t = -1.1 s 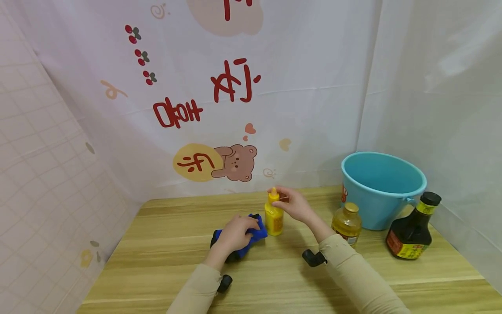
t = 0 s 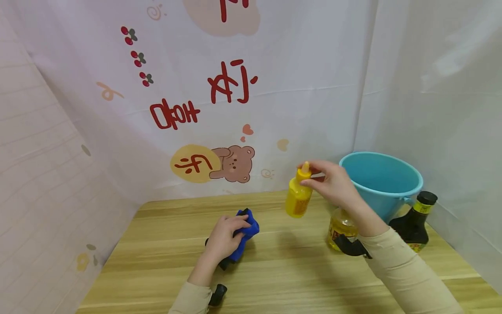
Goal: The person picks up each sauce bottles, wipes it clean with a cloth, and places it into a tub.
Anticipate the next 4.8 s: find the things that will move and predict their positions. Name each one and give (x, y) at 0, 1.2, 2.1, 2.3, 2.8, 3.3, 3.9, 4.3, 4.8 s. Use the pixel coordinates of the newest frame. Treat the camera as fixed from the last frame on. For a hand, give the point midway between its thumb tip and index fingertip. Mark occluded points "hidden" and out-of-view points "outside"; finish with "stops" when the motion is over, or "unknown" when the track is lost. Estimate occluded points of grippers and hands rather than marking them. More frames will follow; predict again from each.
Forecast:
yellow squeeze bottle: (299, 194) (363, 165) (357, 178) (357, 178) (355, 178) (359, 180) stops
right hand: (301, 176) (368, 145) (360, 178) (359, 179) (356, 177) (361, 174) (359, 166) (358, 180) (348, 205)

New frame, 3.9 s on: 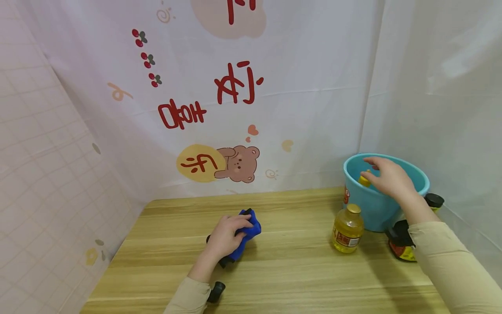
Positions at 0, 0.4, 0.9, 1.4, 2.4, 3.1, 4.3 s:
blue and black cloth: (238, 235) (242, 236) (244, 236) (250, 237) (249, 237) (244, 235) (244, 236)
clear bottle of yellow oil: (347, 230) (347, 230) (347, 230) (347, 229) (314, 226) (286, 225) (276, 224)
left hand: (250, 232) (254, 232) (256, 232) (261, 233) (260, 233) (253, 230) (252, 232)
right hand: (364, 167) (362, 181) (352, 206) (347, 215) (316, 209) (284, 210) (273, 208)

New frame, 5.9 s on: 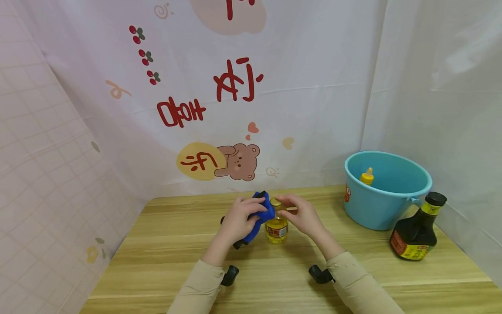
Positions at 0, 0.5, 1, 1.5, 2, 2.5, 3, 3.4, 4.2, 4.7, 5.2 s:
blue and black cloth: (253, 219) (252, 223) (251, 226) (247, 232) (243, 237) (241, 239) (239, 232) (246, 215) (250, 222) (247, 233) (243, 239)
left hand: (264, 214) (263, 220) (261, 223) (259, 229) (259, 237) (260, 239) (255, 230) (257, 210) (262, 220) (259, 231) (259, 237)

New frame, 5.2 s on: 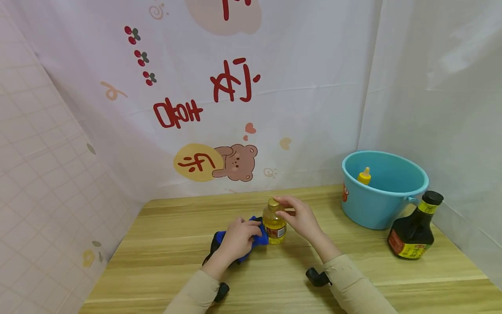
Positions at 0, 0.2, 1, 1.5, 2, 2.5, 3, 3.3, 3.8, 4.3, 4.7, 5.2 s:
blue and black cloth: (241, 240) (240, 241) (237, 239) (234, 234) (235, 228) (240, 218) (250, 219) (250, 222) (249, 228) (249, 229) (247, 233) (242, 238)
left hand: (258, 238) (258, 239) (255, 236) (250, 228) (248, 223) (252, 211) (262, 213) (262, 218) (260, 222) (259, 224) (258, 228) (257, 235)

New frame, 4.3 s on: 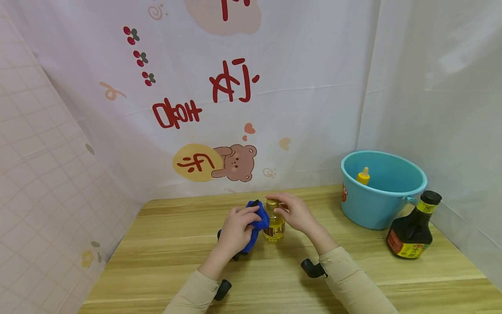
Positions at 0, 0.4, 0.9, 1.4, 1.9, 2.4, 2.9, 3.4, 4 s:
blue and black cloth: (249, 229) (246, 233) (241, 238) (240, 241) (242, 218) (252, 220) (254, 223) (250, 227) (248, 231)
left hand: (258, 224) (257, 228) (257, 235) (256, 237) (253, 212) (262, 215) (264, 218) (260, 223) (258, 227)

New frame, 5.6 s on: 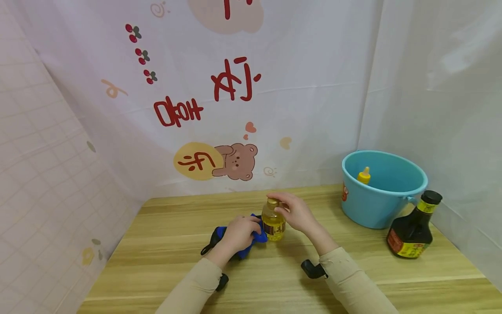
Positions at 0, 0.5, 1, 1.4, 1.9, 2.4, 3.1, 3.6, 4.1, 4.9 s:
blue and black cloth: (239, 238) (236, 236) (233, 230) (235, 227) (237, 220) (246, 212) (251, 218) (250, 223) (247, 232) (239, 238)
left hand: (257, 236) (253, 234) (246, 225) (247, 223) (247, 214) (255, 208) (262, 214) (259, 219) (257, 227) (256, 234)

